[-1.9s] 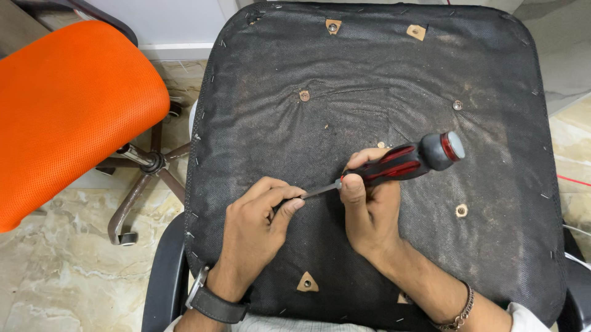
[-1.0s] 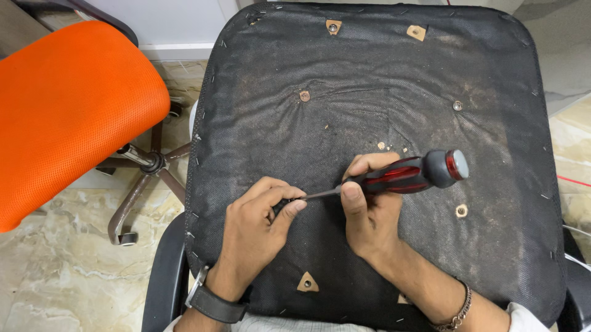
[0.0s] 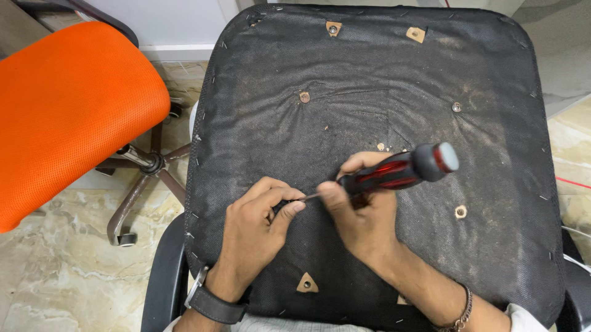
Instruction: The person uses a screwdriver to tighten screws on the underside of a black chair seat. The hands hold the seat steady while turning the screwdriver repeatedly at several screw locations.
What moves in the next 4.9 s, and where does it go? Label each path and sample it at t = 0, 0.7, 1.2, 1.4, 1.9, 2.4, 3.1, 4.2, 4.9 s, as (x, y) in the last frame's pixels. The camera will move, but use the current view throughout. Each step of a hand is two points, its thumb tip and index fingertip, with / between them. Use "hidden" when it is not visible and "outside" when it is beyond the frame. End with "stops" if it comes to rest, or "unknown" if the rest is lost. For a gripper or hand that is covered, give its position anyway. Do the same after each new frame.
red and black screwdriver: (383, 176) (306, 186) (287, 244) (253, 274) (252, 275) (242, 251) (356, 202) (280, 242) (289, 235)
left hand: (304, 204)/(302, 197) (296, 199)/(295, 193) (298, 212)/(301, 185) (304, 215)/(298, 184) (300, 215)/(299, 192) (309, 217)/(298, 190) (297, 205)/(297, 178) (302, 209)/(299, 192) (306, 216)/(303, 192)
right hand: (324, 185)/(346, 168) (286, 205)/(296, 196) (291, 215)/(300, 207) (280, 226)/(291, 217) (282, 229)/(281, 219) (296, 218)/(282, 212) (297, 199)/(300, 191) (290, 214)/(298, 208) (295, 213)/(292, 199)

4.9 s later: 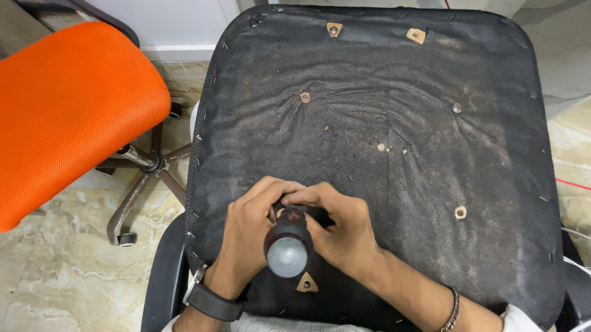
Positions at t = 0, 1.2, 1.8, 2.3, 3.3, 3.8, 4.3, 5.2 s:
red and black screwdriver: (289, 233) (282, 236) (265, 250) (279, 232) (295, 229) (323, 230) (315, 234) (296, 252)
left hand: (305, 215)/(302, 191) (306, 208)/(299, 192) (305, 210)/(299, 190) (304, 209)/(300, 193) (299, 214)/(298, 195) (312, 226)/(294, 193) (302, 206)/(292, 200) (301, 222)/(293, 196)
right hand: (294, 212)/(291, 198) (291, 212)/(295, 212) (289, 218)/(294, 209) (292, 213)/(288, 208) (289, 216)/(297, 206) (299, 220)/(305, 206) (294, 231)/(297, 209) (293, 218)/(297, 204)

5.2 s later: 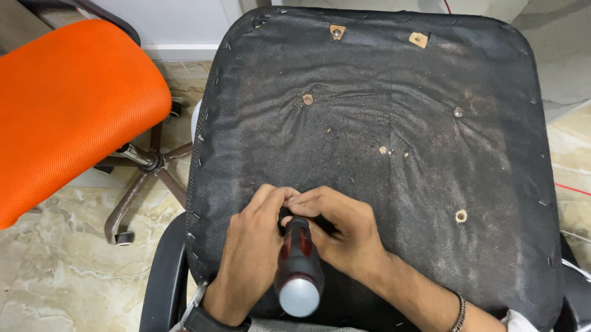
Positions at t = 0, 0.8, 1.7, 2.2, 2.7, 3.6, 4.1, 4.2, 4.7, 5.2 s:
red and black screwdriver: (297, 254) (322, 235) (300, 255) (304, 237) (292, 235) (319, 214) (310, 213) (302, 229) (325, 212) (281, 225)

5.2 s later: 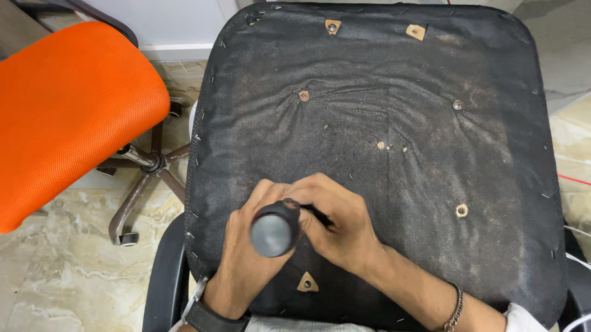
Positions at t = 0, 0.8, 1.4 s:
red and black screwdriver: (279, 223) (300, 215) (281, 220)

